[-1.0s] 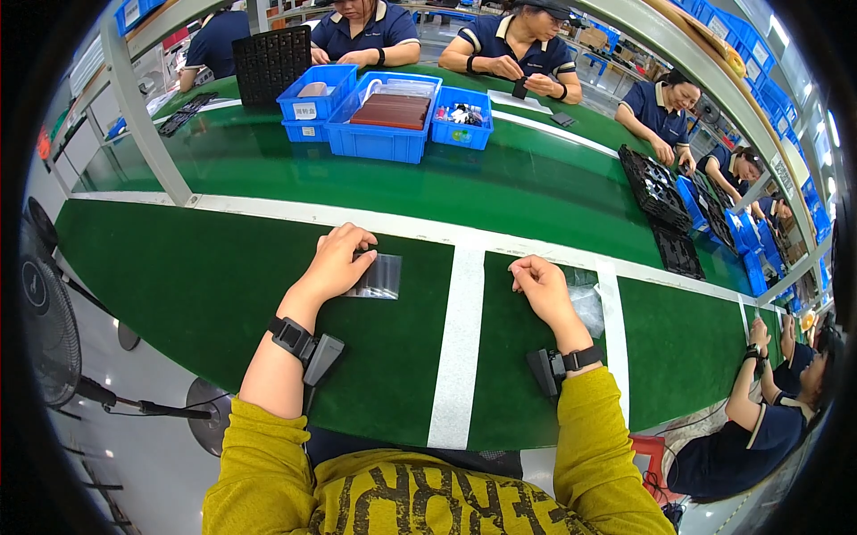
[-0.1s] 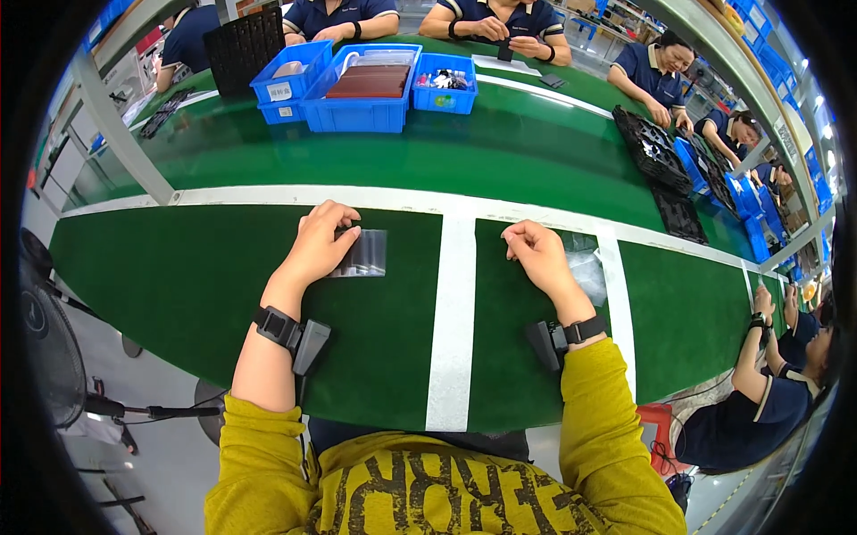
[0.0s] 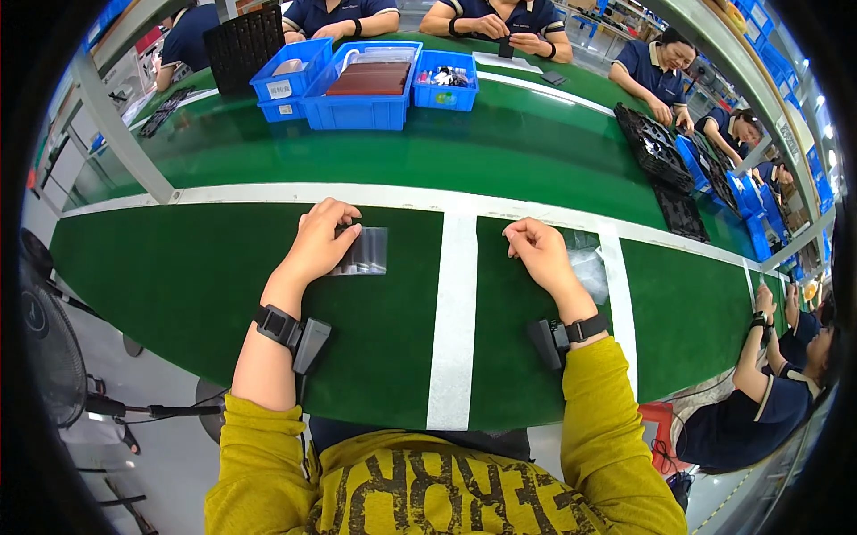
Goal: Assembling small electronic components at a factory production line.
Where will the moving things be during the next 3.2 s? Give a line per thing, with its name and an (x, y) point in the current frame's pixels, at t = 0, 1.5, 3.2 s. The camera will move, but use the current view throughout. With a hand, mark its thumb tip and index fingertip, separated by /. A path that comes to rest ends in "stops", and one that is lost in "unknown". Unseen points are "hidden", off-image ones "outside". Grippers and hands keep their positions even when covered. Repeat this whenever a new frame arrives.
right hand: (508, 233)/(508, 236) (509, 232)/(508, 235) (502, 246)/(530, 211)

